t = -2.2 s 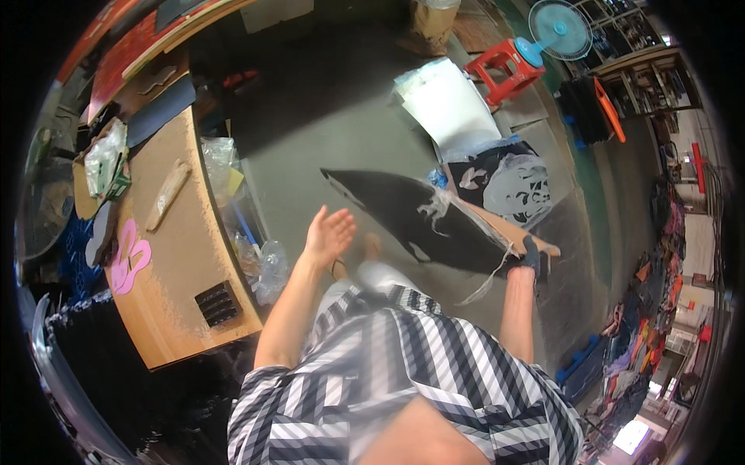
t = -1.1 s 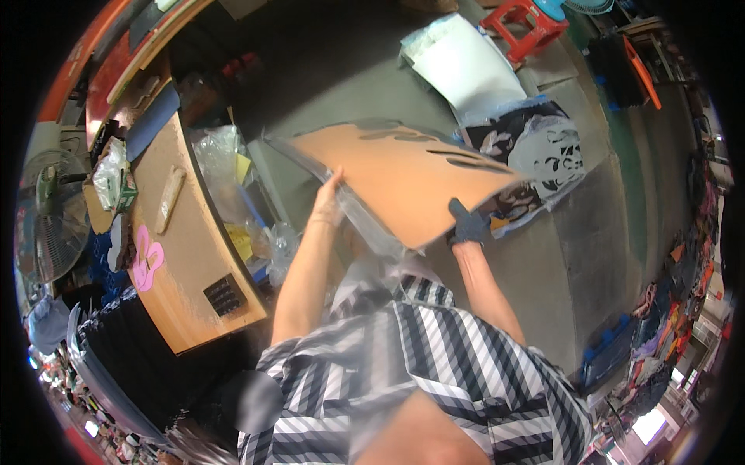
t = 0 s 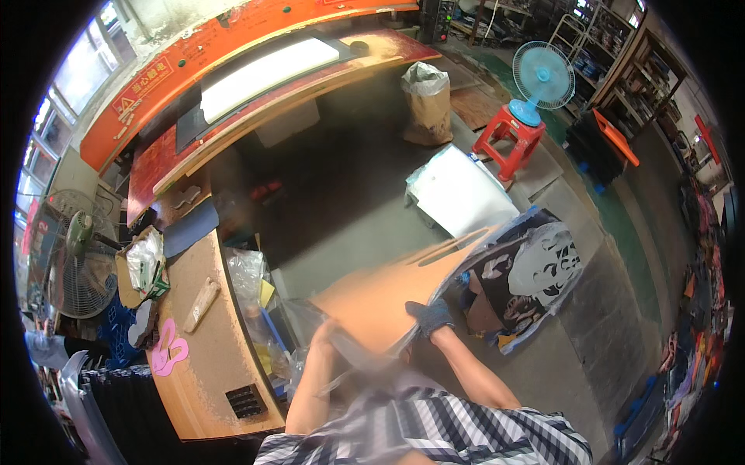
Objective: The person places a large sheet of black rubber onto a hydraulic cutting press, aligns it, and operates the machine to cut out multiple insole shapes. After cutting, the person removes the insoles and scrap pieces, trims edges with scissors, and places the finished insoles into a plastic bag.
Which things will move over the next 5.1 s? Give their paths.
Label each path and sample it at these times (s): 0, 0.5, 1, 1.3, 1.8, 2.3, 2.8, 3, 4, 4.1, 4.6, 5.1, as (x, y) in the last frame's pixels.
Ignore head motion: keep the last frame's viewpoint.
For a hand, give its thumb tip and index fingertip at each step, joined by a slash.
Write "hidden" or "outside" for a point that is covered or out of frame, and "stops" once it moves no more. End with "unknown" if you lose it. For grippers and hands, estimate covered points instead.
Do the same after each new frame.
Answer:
tan and dark gray rubber sheet stack with insole cutouts: (384, 296) (400, 305) (410, 299) (402, 283) (373, 284) (397, 201) (283, 157) (277, 167) (216, 163) (218, 165) (230, 160) (229, 166)
left hand: (335, 317)/(342, 315) (344, 329)/(347, 328) (372, 279)/(362, 269) (383, 264)/(375, 246) (357, 258)/(351, 238) (353, 182)/(339, 159) (192, 210)/(191, 200) (197, 220)/(197, 211) (151, 204)/(154, 194) (149, 229)/(157, 219) (221, 226)/(223, 226) (160, 203)/(170, 195)
right hand: (406, 308)/(412, 299) (406, 313)/(411, 312) (485, 296)/(469, 295) (465, 320)/(449, 318) (426, 330)/(413, 325) (494, 269)/(473, 252) (361, 191)/(363, 181) (342, 212)/(348, 201) (271, 222)/(269, 223) (256, 222)/(255, 222) (223, 241)/(223, 238) (323, 157)/(327, 153)

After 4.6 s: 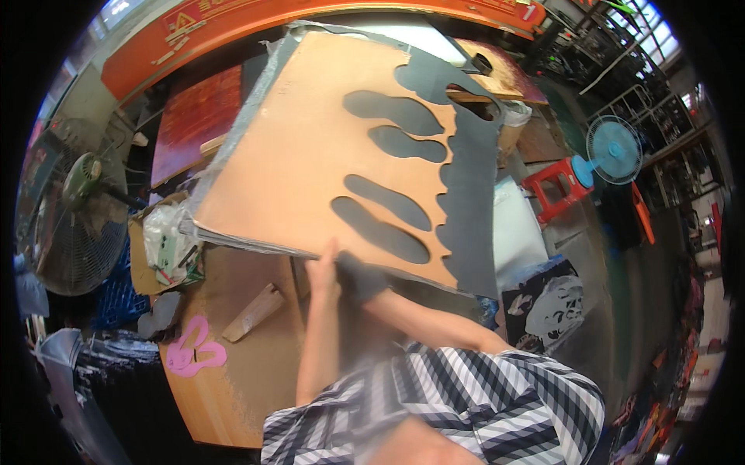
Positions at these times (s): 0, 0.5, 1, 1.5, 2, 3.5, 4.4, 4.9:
tan and dark gray rubber sheet stack with insole cutouts: (361, 157) (348, 159) (358, 150) (367, 136) (375, 96) (356, 75) (366, 78) (363, 84)
left hand: (332, 240)/(324, 233) (223, 173)/(239, 165) (212, 187)/(224, 183) (213, 160)/(211, 155) (260, 145)/(264, 143) (222, 122)/(224, 125) (227, 152)/(229, 159) (226, 165)/(227, 174)
right hand: (336, 261)/(328, 253) (461, 192)/(462, 186) (471, 191)/(461, 196) (506, 163)/(495, 159) (474, 119)/(465, 118) (413, 69)/(423, 66) (428, 82)/(429, 77) (424, 86)/(428, 83)

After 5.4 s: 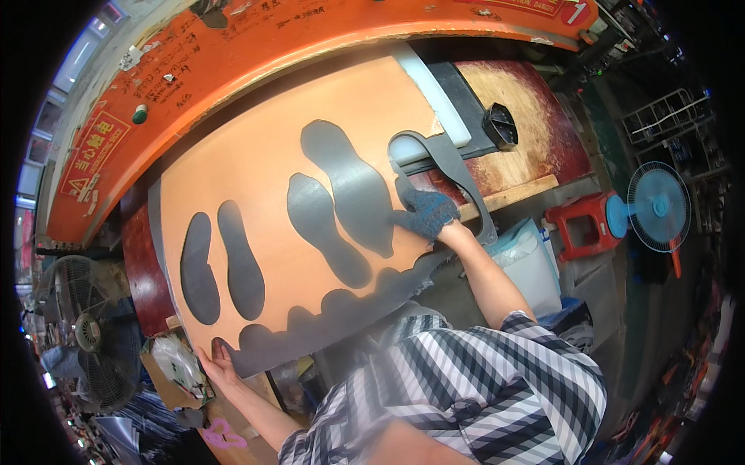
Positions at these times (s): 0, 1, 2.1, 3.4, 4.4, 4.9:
dark metal cutting die: (501, 127) (501, 127) (501, 127) (501, 127) (394, 79) (386, 93)
left hand: (195, 348)/(201, 340) (193, 358)/(198, 356) unknown
right hand: (392, 217)/(403, 196) (391, 218)/(404, 198) (393, 215)/(408, 202) (417, 197)/(426, 185) (390, 104)/(404, 81) (381, 105)/(385, 87)

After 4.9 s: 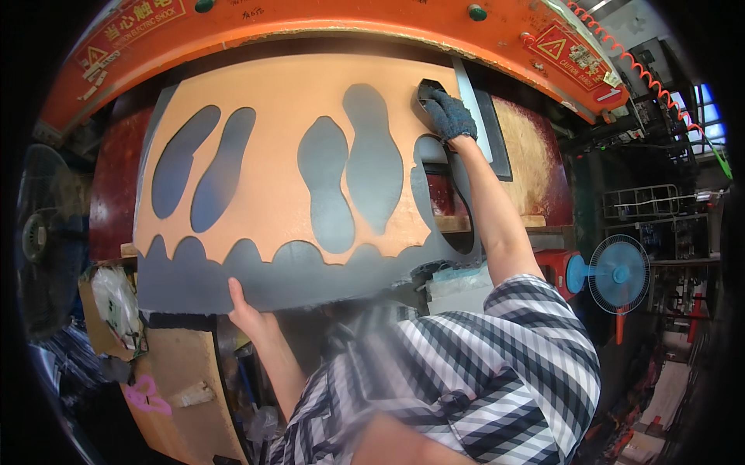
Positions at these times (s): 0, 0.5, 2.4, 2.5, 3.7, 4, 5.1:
tan and dark gray rubber sheet stack with insole cutouts: (300, 180) (305, 171) (295, 113) stops
dark metal cutting die: (432, 99) (432, 84) stops
worn red wooden sliding press table with white cutting board: (530, 169) (530, 169) (475, 107) (483, 109) (483, 109) (483, 109) (475, 106)
left hand: (232, 280)/(238, 271) (259, 273)/(254, 267) (294, 205)/(289, 189) (292, 211)/(289, 197) (323, 228)/(324, 224) (313, 231)/(313, 226) (317, 233)/(318, 227)
right hand: (426, 107)/(433, 93) (458, 103)/(466, 95) (432, 101)/(432, 103) (426, 119)/(426, 124) (456, 41)/(452, 45) (450, 123)/(455, 115) (451, 102)/(453, 103)

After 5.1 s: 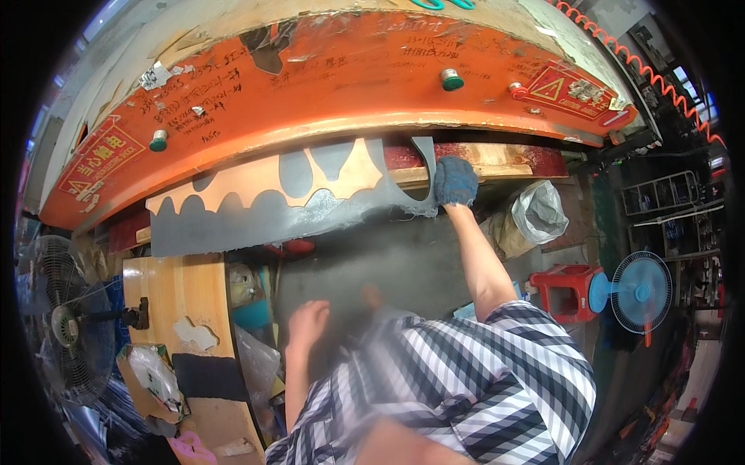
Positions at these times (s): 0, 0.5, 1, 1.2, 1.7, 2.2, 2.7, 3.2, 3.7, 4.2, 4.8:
tan and dark gray rubber sheet stack with insole cutouts: (285, 195) (285, 195) (285, 195) (285, 195) (282, 199) (286, 196) (304, 217) (289, 210) (244, 169) (299, 196) (292, 241)
worn red wooden sliding press table with white cutting board: (466, 159) (475, 162) (514, 167) (514, 167) (481, 156) (479, 165) (499, 194) (443, 249) (503, 286) stops
left hand: (326, 313)/(326, 306) (371, 259)/(379, 235) (380, 246)/(390, 220) (380, 243)/(390, 217) (410, 213)/(411, 173) (386, 221)/(401, 199) (405, 278)/(419, 259) (379, 272)/(378, 260) (338, 159)/(342, 155) (402, 311)/(409, 304) (379, 385)/(394, 364)
right hand: (440, 161)/(442, 159) (442, 168)/(443, 170) (456, 95)/(455, 100) (455, 157)/(454, 156) (440, 169)/(443, 171) (440, 182)/(444, 184) (457, 213)/(448, 210) (455, 244)/(453, 244) (449, 247)/(446, 246) (458, 239)/(453, 237) (425, 223)/(414, 215)

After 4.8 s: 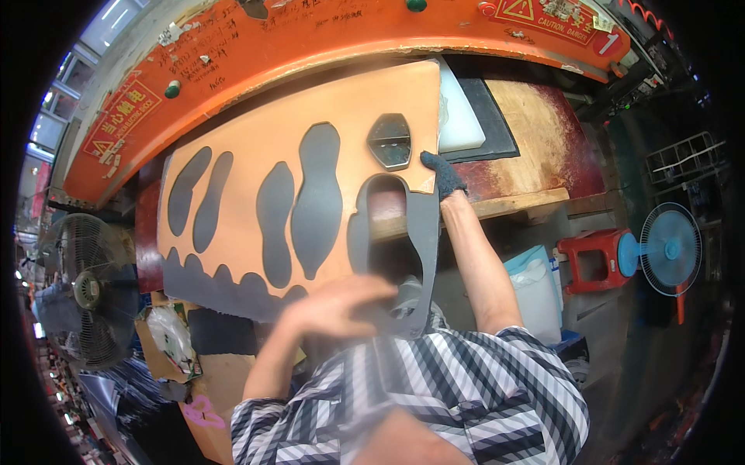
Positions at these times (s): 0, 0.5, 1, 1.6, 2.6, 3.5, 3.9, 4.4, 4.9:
tan and dark gray rubber sheet stack with insole cutouts: (303, 198) (307, 190) (310, 191) (299, 197) (305, 190) (292, 219) (282, 207) (274, 197) (196, 392)
dark metal cutting die: (390, 141) (386, 133) (386, 139) (389, 136) (368, 124) (204, 268) (207, 337) (233, 434) (253, 444)
left hand: (369, 322)/(387, 294) (393, 169)/(369, 137) (391, 180)/(376, 150) (374, 166)/(364, 138) (361, 141)/(348, 115) (216, 291)/(195, 285) (212, 355)/(211, 344) (243, 433)/(236, 440) (300, 452)/(290, 451)
right hand: (425, 153)/(414, 149) (425, 150)/(409, 138) (421, 150)/(410, 143) (419, 159)/(397, 147) (419, 154)/(407, 148) (437, 148)/(425, 147) (433, 143)/(415, 150) (397, 161)/(418, 139) (258, 439)/(249, 428)

